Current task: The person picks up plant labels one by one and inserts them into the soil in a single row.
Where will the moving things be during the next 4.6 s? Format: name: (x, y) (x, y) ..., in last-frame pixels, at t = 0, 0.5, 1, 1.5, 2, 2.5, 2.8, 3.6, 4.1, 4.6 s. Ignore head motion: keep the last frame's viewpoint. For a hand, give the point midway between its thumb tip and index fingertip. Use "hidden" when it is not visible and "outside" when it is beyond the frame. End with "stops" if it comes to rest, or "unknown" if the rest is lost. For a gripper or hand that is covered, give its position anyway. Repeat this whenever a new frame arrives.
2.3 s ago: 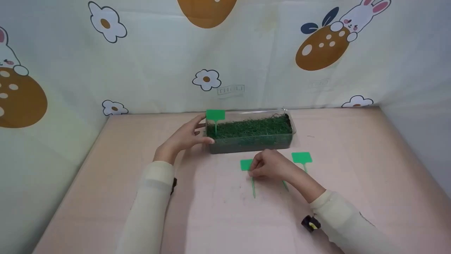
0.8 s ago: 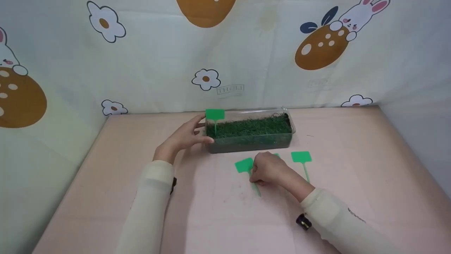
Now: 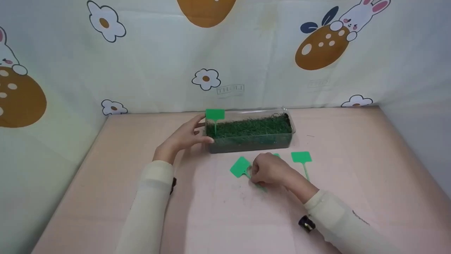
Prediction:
green T-shaped plant label: (241, 167) (240, 168) (239, 168) (239, 166) (239, 166) (238, 164) (238, 163) (236, 159) (235, 156) (235, 153)
right hand: (252, 183) (248, 181) (248, 181) (249, 180) (249, 179) (249, 178) (248, 178) (246, 173) (245, 170) (245, 168)

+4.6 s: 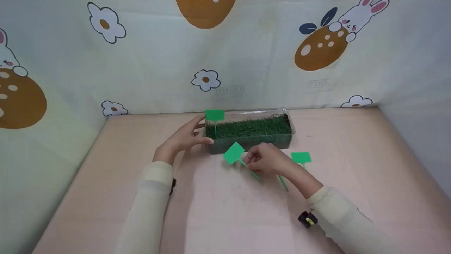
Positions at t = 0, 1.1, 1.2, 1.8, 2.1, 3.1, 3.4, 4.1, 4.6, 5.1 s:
green T-shaped plant label: (235, 154) (234, 146) (234, 146) (233, 143) (233, 141) (232, 135) (232, 133) (232, 132) (232, 130) (233, 127)
right hand: (244, 169) (244, 162) (244, 162) (243, 159) (243, 157) (239, 152) (240, 151) (239, 149) stops

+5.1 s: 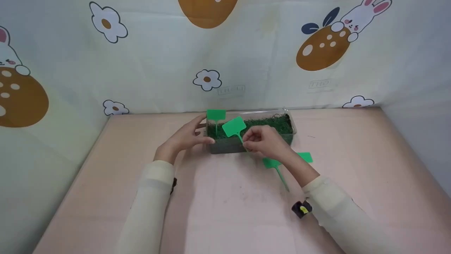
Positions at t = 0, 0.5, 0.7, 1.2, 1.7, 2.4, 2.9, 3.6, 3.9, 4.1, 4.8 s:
green T-shaped plant label: (235, 127) (236, 125) (237, 125) (237, 122) (238, 118) (237, 110) (240, 109) (242, 108) (241, 108) (240, 109) (238, 111)
right hand: (241, 146) (240, 144) (240, 142) (240, 139) (240, 136) (237, 127) (238, 125) stops

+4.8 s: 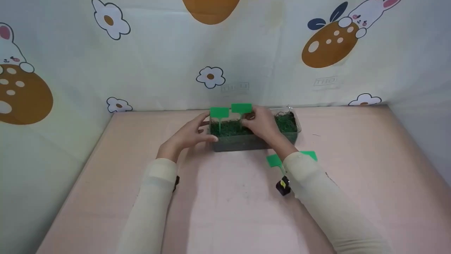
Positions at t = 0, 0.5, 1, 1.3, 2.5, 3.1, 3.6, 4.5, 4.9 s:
right hand: (239, 121) (239, 121) (239, 122) (239, 122) (241, 124) (243, 126) (243, 125) (248, 123) (250, 123)

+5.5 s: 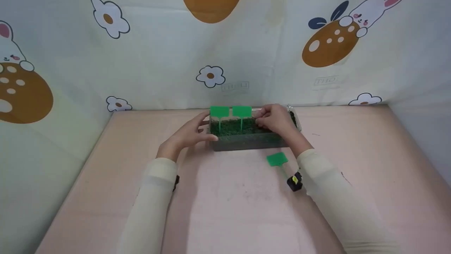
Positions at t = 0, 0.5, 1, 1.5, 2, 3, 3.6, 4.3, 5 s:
right hand: (253, 121) (257, 121) (258, 121) (260, 121) (261, 122) (264, 124) (267, 127) (268, 133) (272, 141)

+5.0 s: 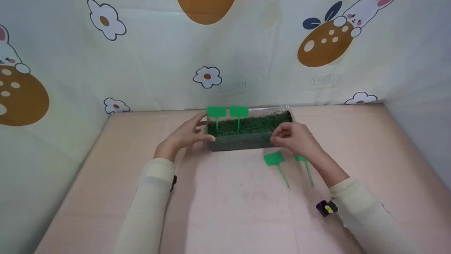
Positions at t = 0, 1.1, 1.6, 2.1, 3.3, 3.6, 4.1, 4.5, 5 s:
right hand: (269, 141) (273, 151) (276, 156) (277, 160) (278, 169) (278, 172) (278, 173) (280, 173) (276, 169)

